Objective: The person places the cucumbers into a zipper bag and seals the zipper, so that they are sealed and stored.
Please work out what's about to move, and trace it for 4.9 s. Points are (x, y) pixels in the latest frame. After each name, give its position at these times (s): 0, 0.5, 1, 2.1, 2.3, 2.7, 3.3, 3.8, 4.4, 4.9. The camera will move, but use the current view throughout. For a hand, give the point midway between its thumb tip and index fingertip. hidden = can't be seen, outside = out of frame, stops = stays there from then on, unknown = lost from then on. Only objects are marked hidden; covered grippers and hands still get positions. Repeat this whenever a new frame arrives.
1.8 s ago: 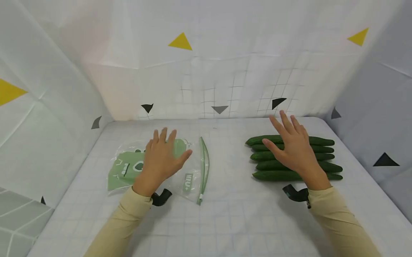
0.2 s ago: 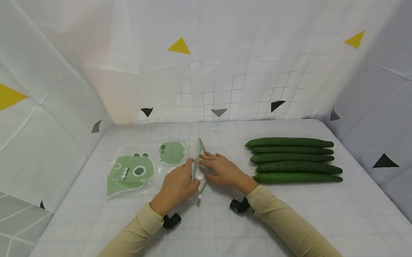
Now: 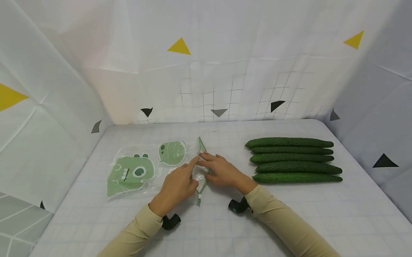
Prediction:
left hand: (200, 170) (197, 171) (192, 169) (194, 170) (193, 170) (193, 170) stops
right hand: (204, 169) (205, 167) (205, 165) (207, 163) (213, 163) (243, 160) (291, 163) (314, 169) (318, 182) (319, 179)

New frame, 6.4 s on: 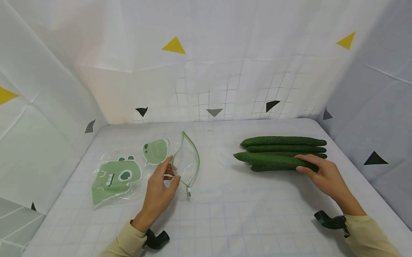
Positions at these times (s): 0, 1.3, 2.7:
long green cucumber: (278, 161) (238, 151) (215, 155)
right hand: (301, 163) (260, 153) (234, 156)

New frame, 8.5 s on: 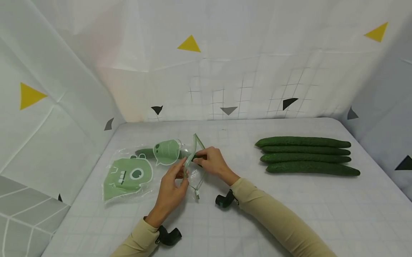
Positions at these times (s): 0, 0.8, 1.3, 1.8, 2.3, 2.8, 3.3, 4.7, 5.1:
long green cucumber: (313, 168) (313, 168) (313, 168) (313, 168) (313, 168) (313, 168) (313, 168) (312, 168) (305, 161)
right hand: (198, 158) (200, 157) (203, 163) (208, 163) (249, 154) (288, 154) (317, 158) (341, 173) (335, 168)

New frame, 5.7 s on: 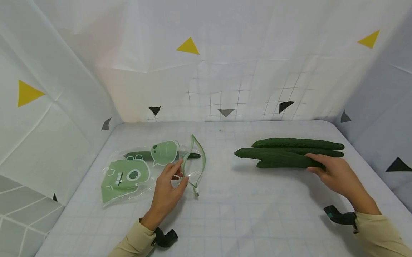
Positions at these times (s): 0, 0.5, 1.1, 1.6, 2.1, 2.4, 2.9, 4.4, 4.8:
long green cucumber: (282, 155) (269, 154) (248, 153) (231, 153) (219, 155) (211, 156) (199, 157) (182, 160) (183, 161)
right hand: (311, 163) (299, 161) (277, 158) (263, 158) (250, 158) (242, 159) (231, 159) (211, 165) (217, 166)

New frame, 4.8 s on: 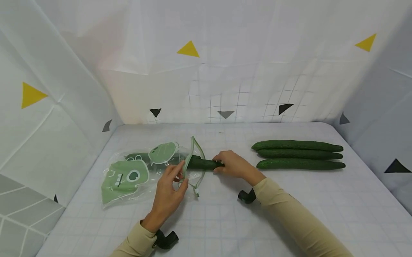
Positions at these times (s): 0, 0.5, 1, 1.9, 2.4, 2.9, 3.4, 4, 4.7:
long green cucumber: (183, 162) (182, 163) (176, 161) (166, 162) (162, 161) stops
right hand: (217, 168) (216, 167) (208, 165) (195, 165) (192, 165) (195, 165) (217, 157) (242, 152) (271, 149)

